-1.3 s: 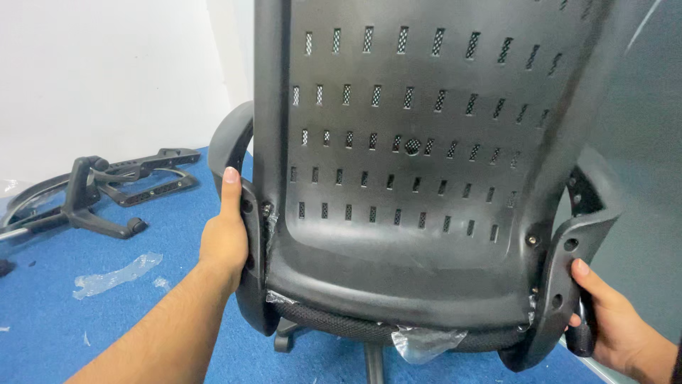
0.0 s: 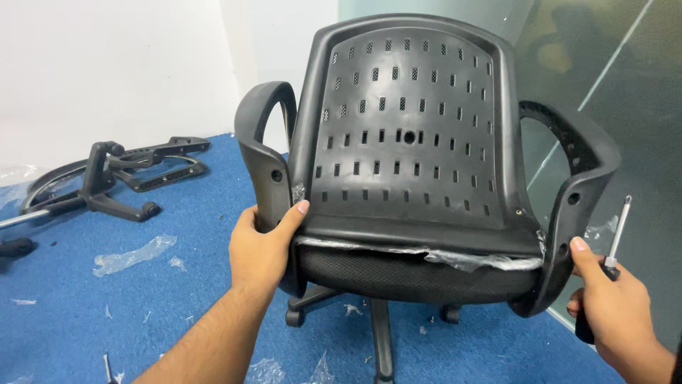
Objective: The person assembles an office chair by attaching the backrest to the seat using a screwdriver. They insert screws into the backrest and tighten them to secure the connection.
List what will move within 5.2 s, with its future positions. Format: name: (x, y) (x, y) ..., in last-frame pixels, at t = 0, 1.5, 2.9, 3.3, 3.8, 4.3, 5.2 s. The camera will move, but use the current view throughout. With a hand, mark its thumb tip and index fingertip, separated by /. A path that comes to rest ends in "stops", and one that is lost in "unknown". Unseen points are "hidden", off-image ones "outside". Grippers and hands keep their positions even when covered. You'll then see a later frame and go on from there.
black perforated chair backrest: (409, 137) (404, 174) stops
black office chair seat with armrests and wheeled base: (410, 277) (360, 320) stops
large black-handled screwdriver: (607, 272) outside outside outside outside outside outside
small brass-colored screw: hidden outside hidden hidden hidden outside (608, 265)
left hand: (302, 207)/(277, 214) outside outside outside outside outside (581, 252)/(581, 241)
right hand: (577, 246)/(569, 269) outside outside outside outside outside (634, 280)/(620, 271)

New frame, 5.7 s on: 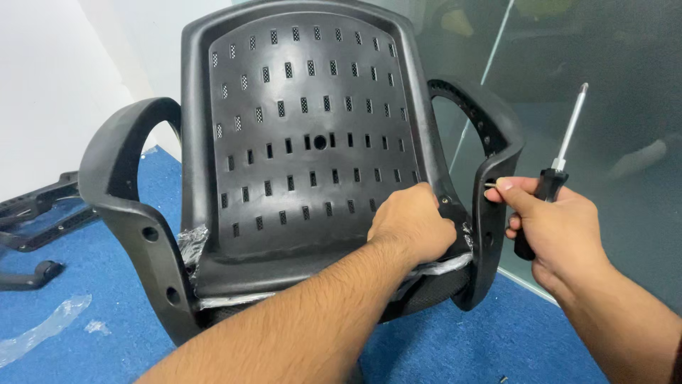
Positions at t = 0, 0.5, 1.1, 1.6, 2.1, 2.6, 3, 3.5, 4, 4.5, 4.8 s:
black perforated chair backrest: (320, 142) (326, 132) (331, 130) (333, 138) (328, 139) (332, 136) (331, 135) (326, 137) (327, 138) (315, 138) (319, 130)
large black-handled screwdriver: (554, 176) (554, 179) (548, 184) (556, 184) (545, 184) (555, 179) (551, 175) (543, 173) (523, 174) (527, 195) (532, 231)
small brass-colored screw: (490, 186) (489, 175) (490, 179) (497, 171) (490, 173) (493, 172) (494, 172) (493, 169) (509, 184) (528, 201) (541, 212)
left hand: (444, 230)/(432, 209) (455, 229)/(441, 209) (477, 237)/(464, 212) (505, 246)/(478, 185) (500, 242)/(479, 184) (503, 248)/(478, 185) (500, 251)/(474, 188) (496, 253)/(468, 186) (498, 252)/(478, 188) (475, 265)/(459, 214) (457, 266)/(420, 221)
right hand: (506, 187)/(502, 189) (504, 181)/(504, 183) (510, 183)/(513, 184) (515, 178)/(513, 182) (499, 188)/(501, 184) (510, 182)/(508, 181) (508, 182)/(505, 179) (501, 183)/(497, 180) (493, 180)/(501, 175) (485, 195)/(500, 215) (530, 209)/(509, 232)

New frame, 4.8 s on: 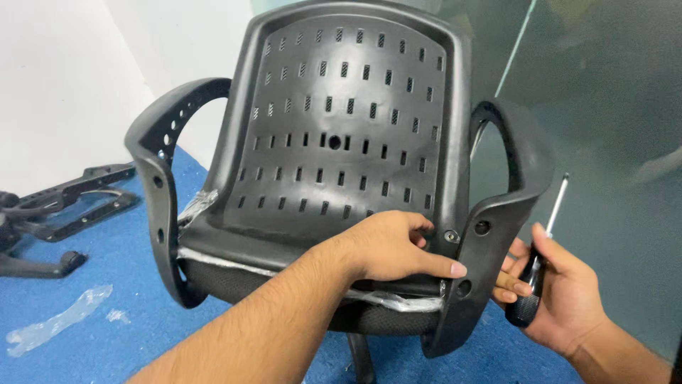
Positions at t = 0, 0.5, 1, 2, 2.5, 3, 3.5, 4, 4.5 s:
black perforated chair backrest: (335, 142) (355, 152) (360, 140) (328, 112) (334, 125) (325, 117) (335, 120) (364, 115) (365, 139)
black office chair seat with armrests and wheeled base: (314, 304) (352, 310) (359, 289) (318, 334) (314, 333) (303, 324) (324, 330) (346, 330) (343, 329)
large black-handled screwdriver: (540, 251) (530, 252) (546, 230) (594, 209) (590, 204) (577, 195) (573, 185) (595, 183) (587, 188)
left hand: (458, 279)/(426, 234) (479, 267)/(437, 230) (502, 266)/(462, 218) (519, 266)/(447, 216) (521, 275)/(472, 235) (399, 244)/(367, 229) (527, 297)/(474, 231) (599, 264)/(518, 209) (563, 246)/(510, 199)
right hand: (538, 228)/(516, 251) (493, 251)/(482, 251) (507, 228)/(520, 235) (631, 171)/(576, 203) (574, 187)/(572, 212) (563, 179)/(559, 210) (565, 165)/(554, 186) (600, 154)/(571, 172) (603, 158)/(566, 182)

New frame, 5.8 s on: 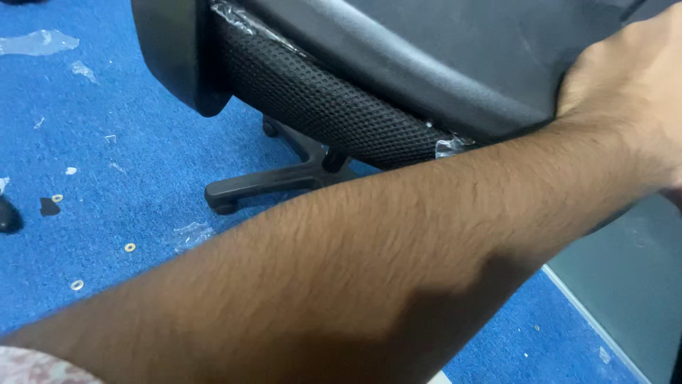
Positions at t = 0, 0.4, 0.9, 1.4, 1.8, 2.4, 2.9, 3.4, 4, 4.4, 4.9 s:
black perforated chair backrest: (469, 48) (448, 63) outside outside outside outside outside outside outside outside outside
black office chair seat with armrests and wheeled base: (341, 123) (325, 152) (317, 175) (338, 170) (355, 165) (372, 178) (428, 156) (453, 155) (450, 156) (460, 157) (456, 157)
large black-handled screwdriver: hidden hidden (617, 128) (584, 95) (583, 73) (567, 78) (571, 80) (576, 91) (586, 87) (590, 77) (587, 81)
right hand: outside/(645, 145) (677, 116)/(620, 125) (673, 66)/(624, 76) (598, 65)/(583, 87) (595, 42)/(582, 67) (577, 40)/(547, 77) (572, 71)/(561, 82) (569, 104)/(574, 91) (579, 100)/(593, 94) (583, 93)/(600, 79) (581, 97)/(593, 83)

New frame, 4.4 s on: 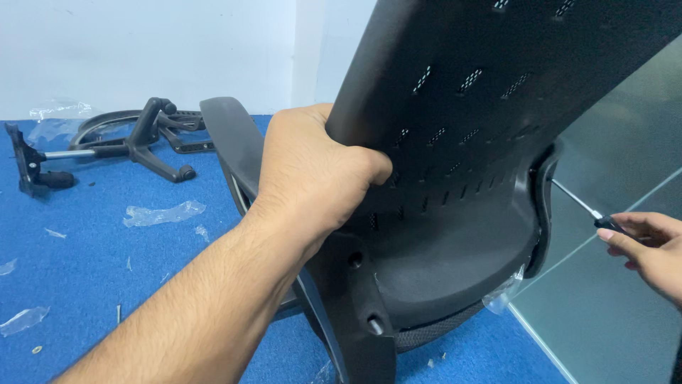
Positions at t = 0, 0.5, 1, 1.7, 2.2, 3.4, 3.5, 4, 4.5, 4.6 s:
black perforated chair backrest: (490, 119) (488, 128) (491, 132) (496, 133) (497, 131) (502, 115) (501, 114) (489, 115) stops
black office chair seat with armrests and wheeled base: (432, 333) (428, 333) (430, 334) (435, 332) (435, 334) (431, 324) (427, 323) (416, 317) stops
large black-handled screwdriver: (605, 223) (607, 224) (602, 218) (595, 216) (598, 213) (590, 217) (595, 220) (590, 221) (585, 227) (580, 226)
small brass-colored screw: (551, 179) (547, 184) (544, 182) (540, 182) (543, 179) (544, 182) (546, 184) (543, 191) stops
left hand: (381, 175)/(371, 156) (390, 169)/(385, 141) (402, 166)/(394, 140) (426, 157)/(407, 128) (426, 157)/(409, 128) (395, 157)/(382, 130) (394, 154)/(382, 123) (374, 147)/(365, 115) (367, 146)/(361, 111) (363, 146)/(357, 111)
right hand: (602, 237)/(617, 225) (605, 238)/(614, 226) (600, 230)/(612, 218) (596, 228)/(606, 214) (601, 224)/(610, 216) (586, 227)/(615, 244) (582, 227)/(612, 237) (580, 226)/(608, 240) (573, 227)/(600, 252) (579, 216)/(586, 250)

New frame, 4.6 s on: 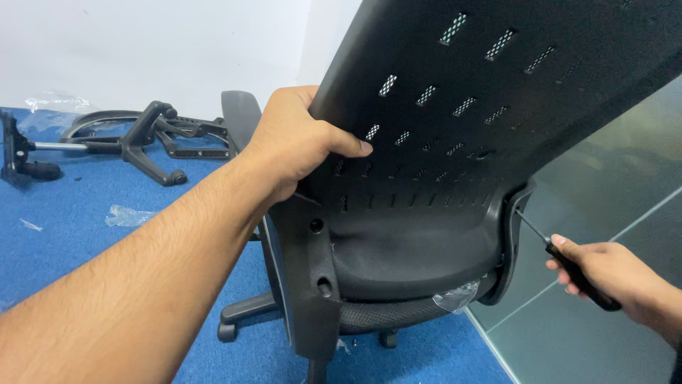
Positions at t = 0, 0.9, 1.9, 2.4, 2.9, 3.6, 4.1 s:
black perforated chair backrest: (471, 137) (470, 134) (461, 129) stops
black office chair seat with armrests and wheeled base: (394, 317) (394, 312) (386, 310) (382, 308) stops
large black-handled screwdriver: (558, 251) (572, 246) (565, 245) stops
left hand: (361, 154)/(358, 122) (360, 147)/(354, 116) (346, 149)/(346, 117) (342, 148)/(338, 116) (342, 149)/(341, 116) (337, 145)/(338, 113) (336, 146)/(336, 115)
right hand: (558, 242)/(563, 274) (563, 255)/(590, 262) (565, 228)/(548, 252) (564, 231)/(542, 252) (564, 230)/(547, 253) (561, 241)/(555, 263) (581, 229)/(557, 250)

